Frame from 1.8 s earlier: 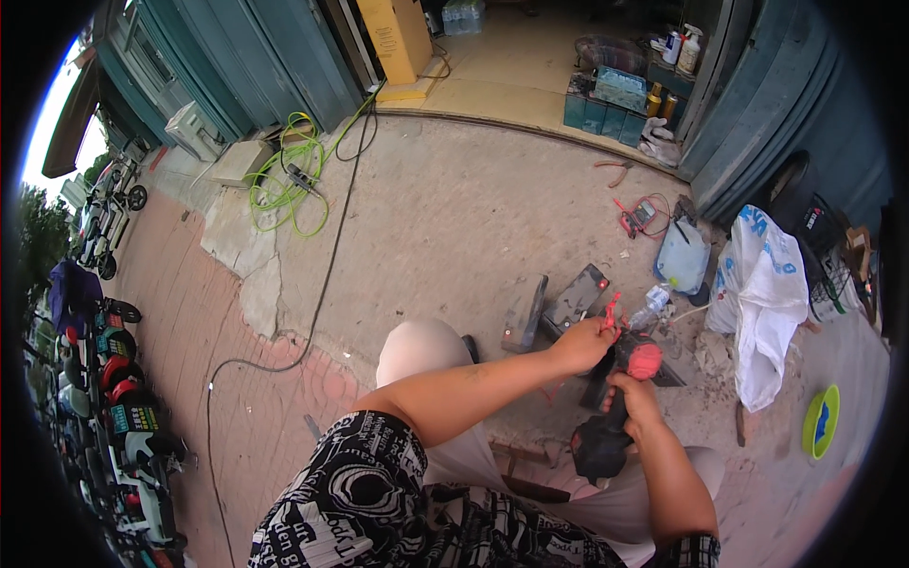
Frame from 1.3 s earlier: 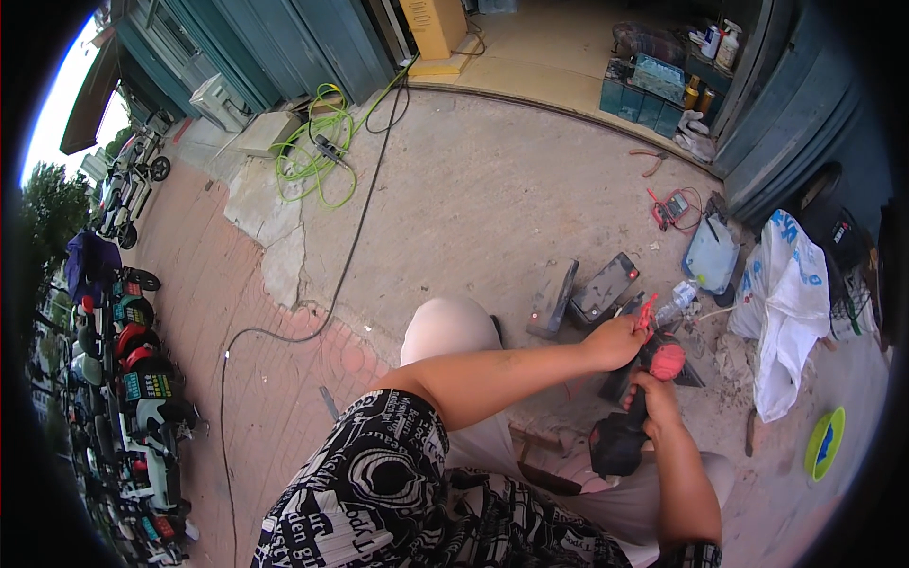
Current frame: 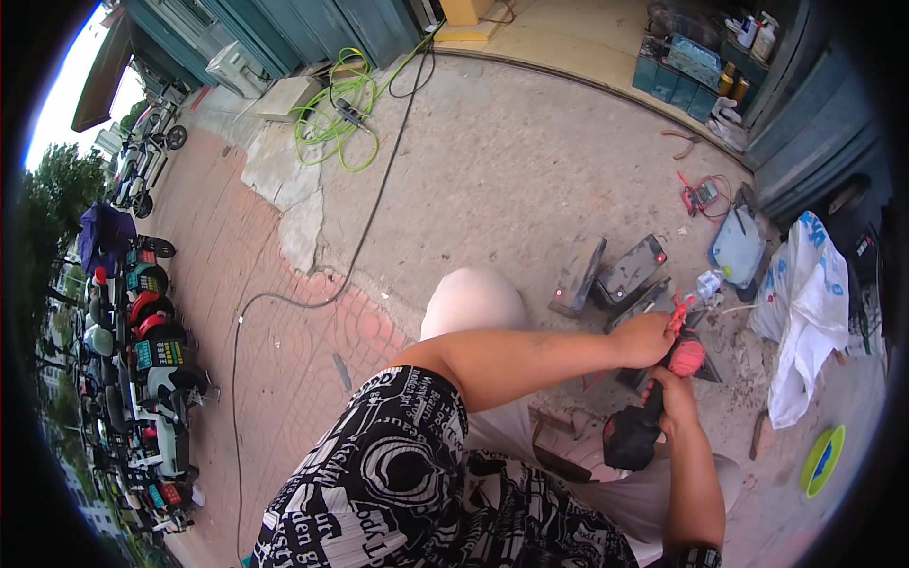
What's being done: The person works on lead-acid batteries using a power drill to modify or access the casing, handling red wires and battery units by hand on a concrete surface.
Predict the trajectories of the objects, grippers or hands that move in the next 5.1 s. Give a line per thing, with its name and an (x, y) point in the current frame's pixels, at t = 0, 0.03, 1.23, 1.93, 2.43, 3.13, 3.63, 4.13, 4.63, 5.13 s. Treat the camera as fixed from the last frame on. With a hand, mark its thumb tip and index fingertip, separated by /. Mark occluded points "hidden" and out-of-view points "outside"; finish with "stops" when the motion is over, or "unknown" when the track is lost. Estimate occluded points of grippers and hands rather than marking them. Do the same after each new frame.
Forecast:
bunch of red and white battery wires: (677, 318) (678, 317) (652, 305) (654, 303) (650, 311) (649, 319) (644, 312) (646, 313) (650, 313) (654, 317)
left hand: (673, 332)/(664, 331) (671, 332)/(663, 330) (660, 311)/(656, 327) (665, 310)/(665, 319) (664, 320)/(661, 329) (662, 325)/(657, 338) (658, 320)/(654, 331) (661, 321)/(660, 327) (661, 323)/(661, 327) (664, 329)/(666, 332)
right hand: (654, 369)/(656, 370) (654, 369)/(655, 370) (645, 367)/(646, 372) (638, 370)/(640, 374) (634, 369)/(637, 375) (633, 371)/(638, 375) stops

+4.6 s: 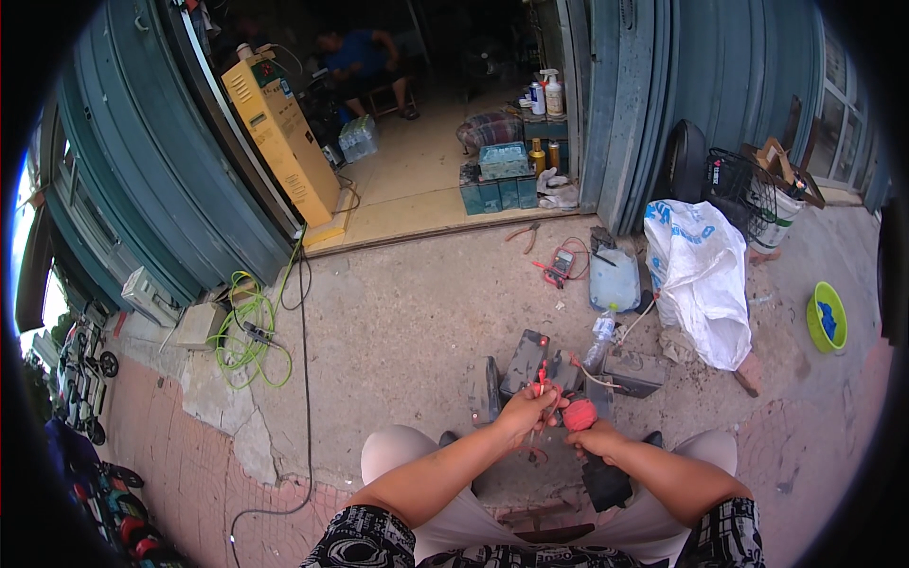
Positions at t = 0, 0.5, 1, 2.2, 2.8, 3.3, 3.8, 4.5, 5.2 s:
red and black cordless drill: (589, 436) (590, 438) (590, 439) (588, 442) (589, 445) (612, 410) (657, 377) (609, 392) (607, 396)
bunch of red and white battery wires: (541, 389) (546, 389) (548, 389) (546, 391) (537, 390) (523, 381) (548, 386) (565, 392) (568, 401)
left hand: (553, 390)/(558, 392) (558, 392)/(564, 393) (559, 394)/(565, 396) (554, 393)/(560, 397) (556, 393)/(552, 402) (542, 381)/(533, 389) (561, 383)/(567, 395) (577, 388)/(581, 399) (578, 395)/(584, 408)
right hand: (564, 439)/(572, 439) (563, 440)/(572, 440) (564, 441)/(572, 441) (563, 444)/(570, 441) (565, 444)/(572, 441) (592, 396)/(595, 403) (641, 355)/(644, 361) (587, 378)/(591, 389) (586, 379)/(587, 389)

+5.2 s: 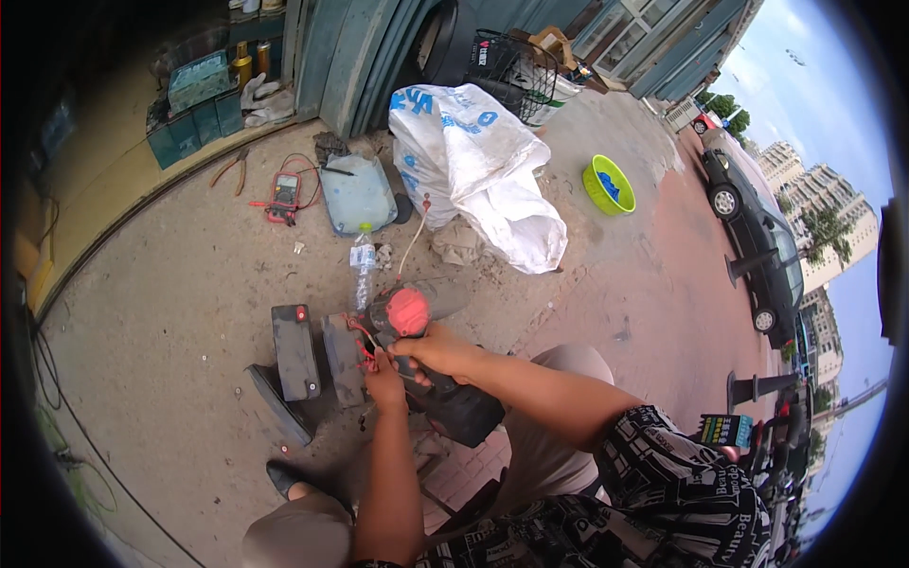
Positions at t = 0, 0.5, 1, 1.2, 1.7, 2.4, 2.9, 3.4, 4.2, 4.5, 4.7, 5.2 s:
red and black cordless drill: (430, 356) (438, 351) (436, 354) (436, 355) (438, 353) (412, 320) (418, 316) (418, 318) (421, 318) (418, 322) (413, 326) (438, 357)
bunch of red and white battery wires: (371, 361) (381, 351) (385, 350) (385, 350) (387, 351) (389, 339) (392, 337) (394, 336) (387, 340) (381, 344) (378, 345) (376, 354)
left hand: (378, 348)/(393, 360) (387, 343)/(402, 356) (387, 343)/(400, 356) (390, 343)/(400, 356) (392, 343)/(402, 355) (394, 335)/(401, 344) (395, 336)/(401, 343) (397, 335)/(402, 342) (389, 337)/(393, 340) (385, 340)/(387, 345) (382, 341)/(384, 347) (380, 348)/(390, 354)
right hand: (392, 347)/(400, 356) (408, 340)/(414, 344) (404, 346)/(411, 349) (405, 348)/(412, 350) (409, 346)/(419, 352) (378, 319)/(388, 324) (383, 316)/(393, 320) (382, 321)/(393, 323) (386, 316)/(397, 322) (382, 319)/(393, 325) (378, 325)/(390, 329) (409, 347)/(416, 352)

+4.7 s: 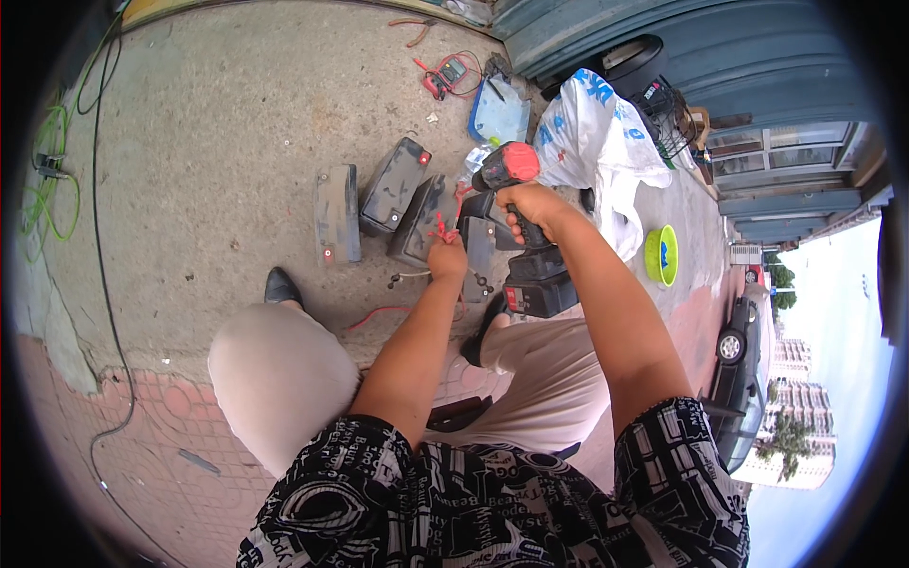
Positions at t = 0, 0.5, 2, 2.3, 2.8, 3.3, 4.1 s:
red and black cordless drill: (527, 220) (520, 259) (514, 262) (513, 261) (508, 265) (517, 258) (536, 262)
bunch of red and white battery wires: (447, 233) (441, 239) (463, 242) (464, 240) (464, 239) (465, 241) (461, 247)
left hand: (455, 231)/(449, 238) (448, 236)/(452, 247) (467, 237)/(466, 251) (470, 236)/(470, 248) (466, 236)/(468, 247) (469, 237)/(470, 249) (466, 243)/(465, 258)
right hand: (500, 203)/(508, 211) (503, 237)/(505, 245) (498, 255)/(500, 257) (499, 255)/(500, 256) (489, 264)/(493, 266) (499, 252)/(500, 252) (518, 257)/(520, 258)

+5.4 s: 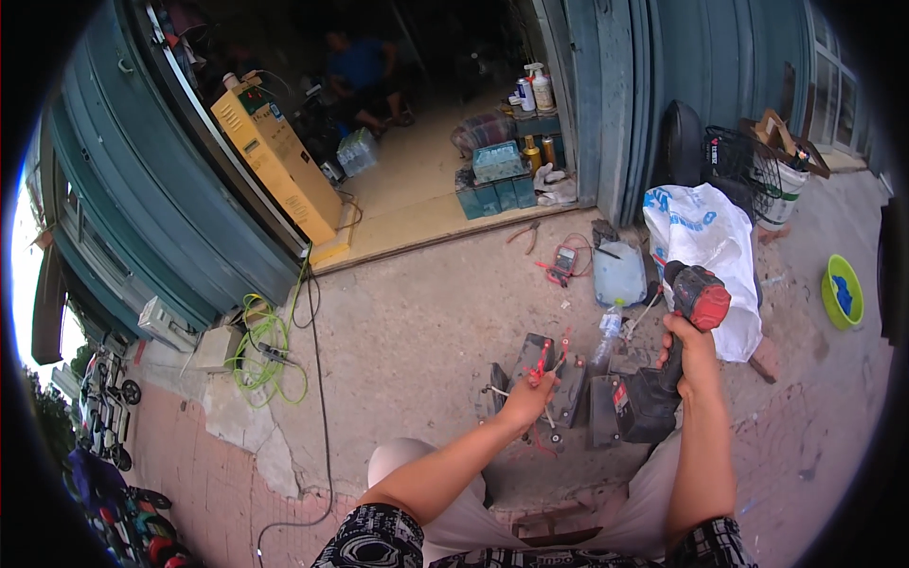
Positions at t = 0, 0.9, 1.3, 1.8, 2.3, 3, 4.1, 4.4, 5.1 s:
red and black cordless drill: (675, 345) (645, 359) (645, 361) (641, 364) (635, 366) (632, 371) (636, 378) (644, 389) (680, 393)
bunch of red and white battery wires: (540, 376) (541, 387) (544, 389) (548, 393) (547, 395) (552, 399) (552, 397) (552, 399) (546, 386)
left hand: (553, 372)/(559, 383) (555, 385)/(558, 400) (558, 388)/(560, 403) (561, 393)/(562, 407) (560, 395)/(562, 410) (566, 402)/(565, 414) (565, 403)/(564, 413) (566, 403)/(564, 414) (562, 384)/(561, 399)
right hand: (671, 317)/(672, 321) (638, 332)/(637, 336) (636, 335)/(638, 337) (629, 340)/(632, 342) (622, 344)/(625, 347) (616, 349)/(621, 353) (624, 355)/(625, 358) (632, 363)/(633, 368) (674, 363)/(672, 370)

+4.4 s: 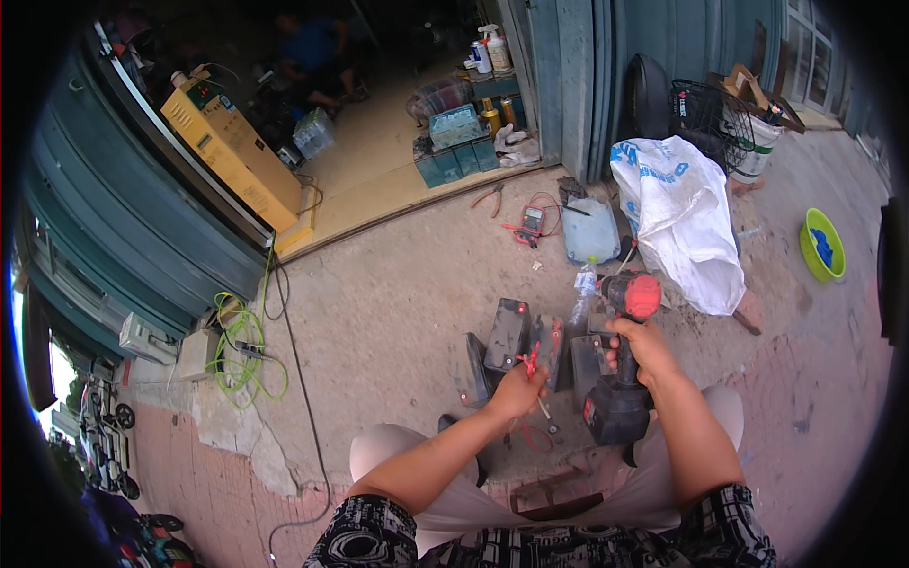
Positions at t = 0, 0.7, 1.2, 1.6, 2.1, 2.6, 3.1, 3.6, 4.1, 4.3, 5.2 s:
red and black cordless drill: (626, 349) (666, 352) (651, 352) (640, 351) (634, 338) (643, 343) (639, 350) (643, 354) (667, 362) (661, 376) (625, 360)
bunch of red and white battery wires: (531, 366) (524, 353) (559, 330) (564, 333) (563, 334) (531, 392) (556, 393) (548, 389) (559, 325) (572, 295) (576, 290)
left hand: (546, 369)/(546, 380) (540, 349)/(541, 365) (574, 333)/(574, 349) (579, 338)/(579, 350) (576, 336)/(574, 350) (541, 391)/(549, 404) (566, 395)/(550, 402) (562, 390)/(566, 399) (573, 331)/(577, 333) (580, 304)/(574, 310) (567, 305)/(563, 312)
right hand: (611, 323)/(613, 328) (656, 320)/(655, 328) unknown

